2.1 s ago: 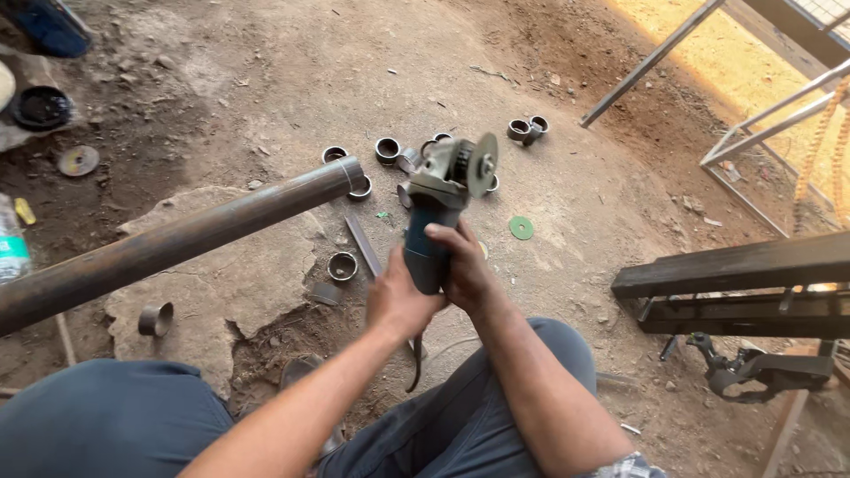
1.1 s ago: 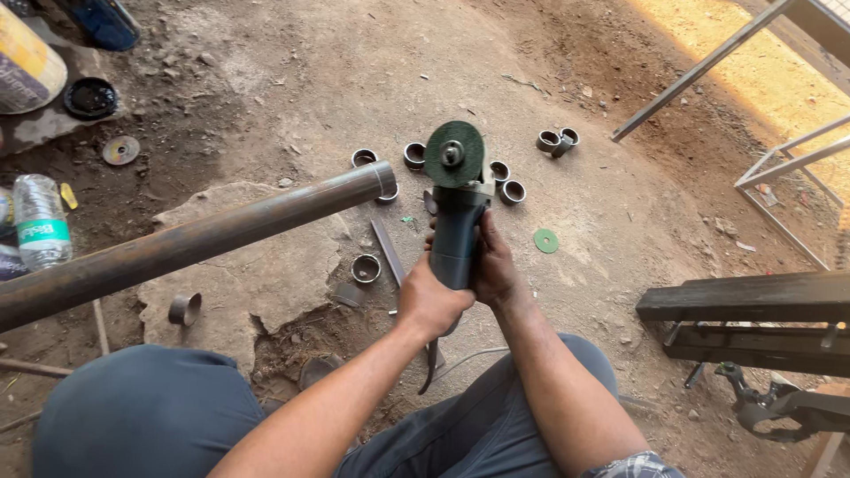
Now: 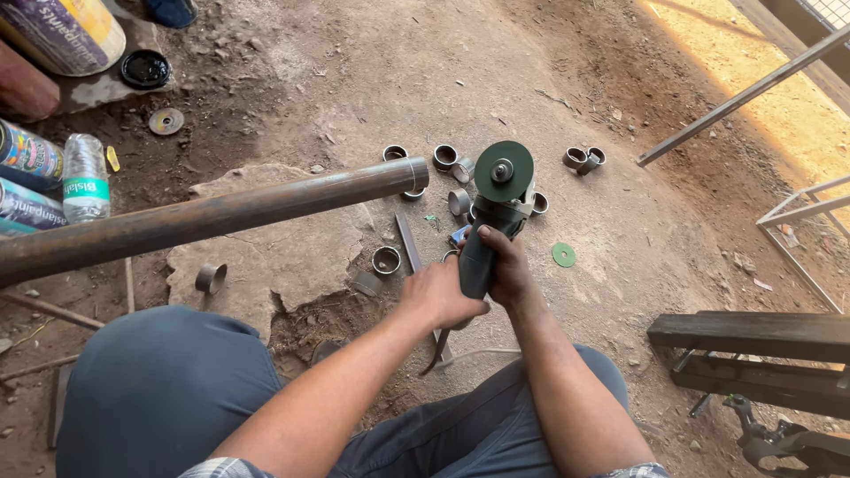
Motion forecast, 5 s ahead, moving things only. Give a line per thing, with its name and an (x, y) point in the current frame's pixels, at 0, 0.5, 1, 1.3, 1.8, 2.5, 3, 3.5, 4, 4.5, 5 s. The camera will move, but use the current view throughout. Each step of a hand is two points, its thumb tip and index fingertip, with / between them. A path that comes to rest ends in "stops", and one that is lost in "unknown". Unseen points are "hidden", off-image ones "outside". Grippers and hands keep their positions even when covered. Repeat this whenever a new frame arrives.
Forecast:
angle grinder: (490, 231) (481, 215) (473, 223) stops
left hand: (480, 313)/(451, 277) (307, 236)/(303, 171) (269, 202)/(284, 186) (271, 216)/(281, 193) (276, 204)/(284, 193) (278, 212)/(284, 189) stops
right hand: (482, 230)/(470, 229) (466, 218)/(472, 208) (454, 222)/(470, 212) (453, 221)/(467, 213) (451, 219)/(464, 210) (449, 221)/(461, 213) stops

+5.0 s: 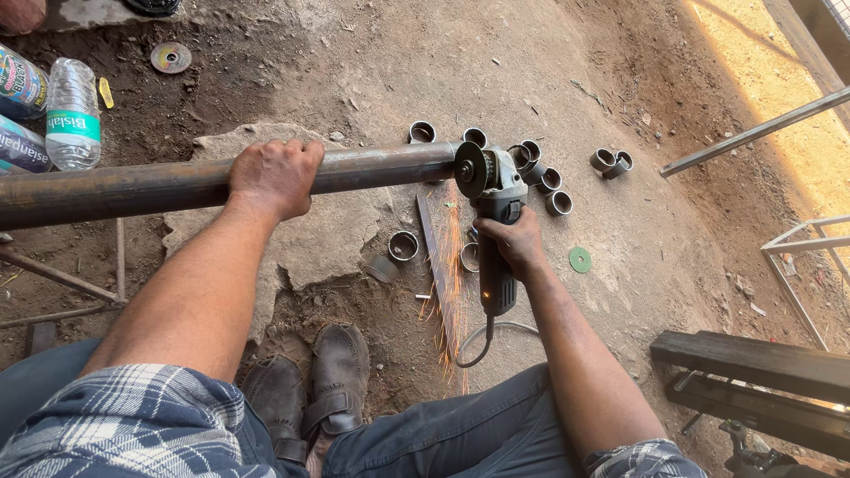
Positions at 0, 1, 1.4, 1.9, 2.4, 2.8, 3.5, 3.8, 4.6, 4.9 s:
angle grinder: (499, 224) (501, 222) (498, 225) (505, 220) (523, 192) (504, 220) (496, 224) stops
long rusty steel pipe: (235, 182) (235, 182) (234, 180) (228, 183) (215, 183) (220, 184) (220, 193) (220, 192) (220, 190) (220, 184)
left hand: (297, 186)/(304, 159) (296, 181)/(303, 158) (295, 184)/(304, 160) (290, 192)/(302, 163) (282, 185)/(294, 159) (289, 198)/(297, 167) (304, 208)/(298, 175) (302, 207)/(297, 174) (301, 205)/(298, 170) (300, 202)/(295, 166)
right hand: (477, 225)/(485, 217) (477, 222)/(491, 216) (477, 223)/(490, 215) (487, 218)/(500, 209) (504, 193)/(514, 185) (484, 216)/(495, 208) (476, 218)/(489, 210) stops

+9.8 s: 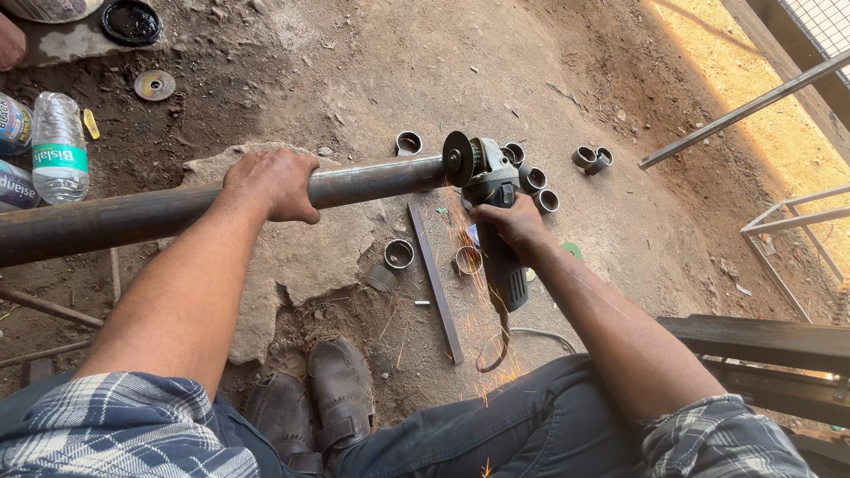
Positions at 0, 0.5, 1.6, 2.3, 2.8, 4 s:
left hand: (309, 223)/(312, 179) (309, 221)/(310, 179) (310, 222)/(310, 182) (309, 220)/(305, 183) (312, 221)/(311, 185) (310, 204)/(319, 178)
right hand: (474, 214)/(488, 206) (475, 222)/(486, 216) (475, 214)/(483, 206) (478, 231)/(488, 226) (479, 224)/(493, 219) (478, 213)/(493, 206)

